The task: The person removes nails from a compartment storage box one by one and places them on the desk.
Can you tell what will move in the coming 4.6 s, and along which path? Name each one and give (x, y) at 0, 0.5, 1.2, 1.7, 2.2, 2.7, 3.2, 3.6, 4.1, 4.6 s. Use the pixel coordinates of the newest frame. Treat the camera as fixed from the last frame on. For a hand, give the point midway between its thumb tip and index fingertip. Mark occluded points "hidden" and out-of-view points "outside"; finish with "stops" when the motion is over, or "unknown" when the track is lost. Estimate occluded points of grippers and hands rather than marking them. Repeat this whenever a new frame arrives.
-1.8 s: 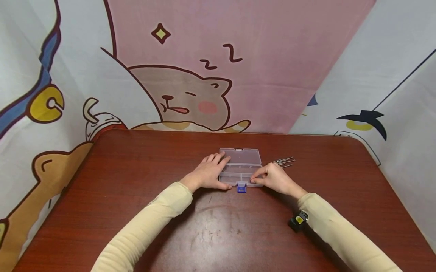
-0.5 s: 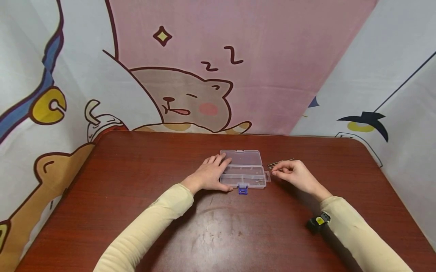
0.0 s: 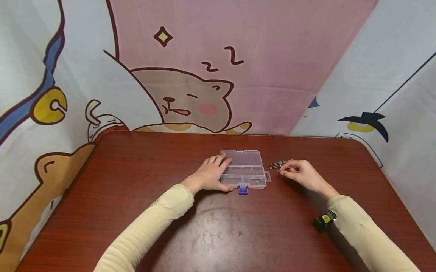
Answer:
right hand: (286, 173) (288, 175) (290, 174) (289, 174) (279, 176) (270, 178) (265, 180) (265, 181) stops

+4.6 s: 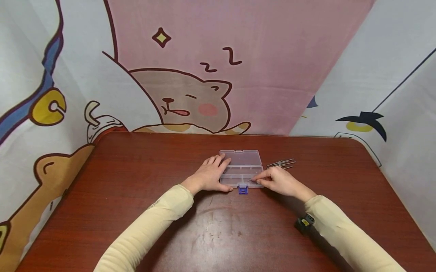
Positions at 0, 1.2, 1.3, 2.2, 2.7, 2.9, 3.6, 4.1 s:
small metal nail: hidden hidden hidden hidden hidden hidden (256, 180) (271, 174)
right hand: (261, 181) (255, 182) (254, 182) (256, 183) (257, 184) (257, 184) (261, 182) (279, 175)

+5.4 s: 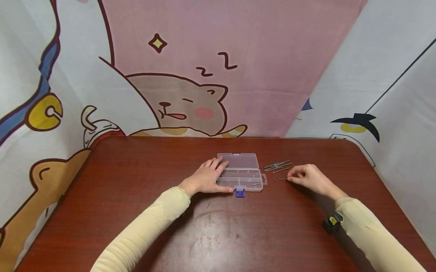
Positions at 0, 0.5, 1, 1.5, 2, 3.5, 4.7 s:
right hand: (293, 179) (291, 177) (280, 178) (268, 181) (260, 185) (256, 185) (268, 181)

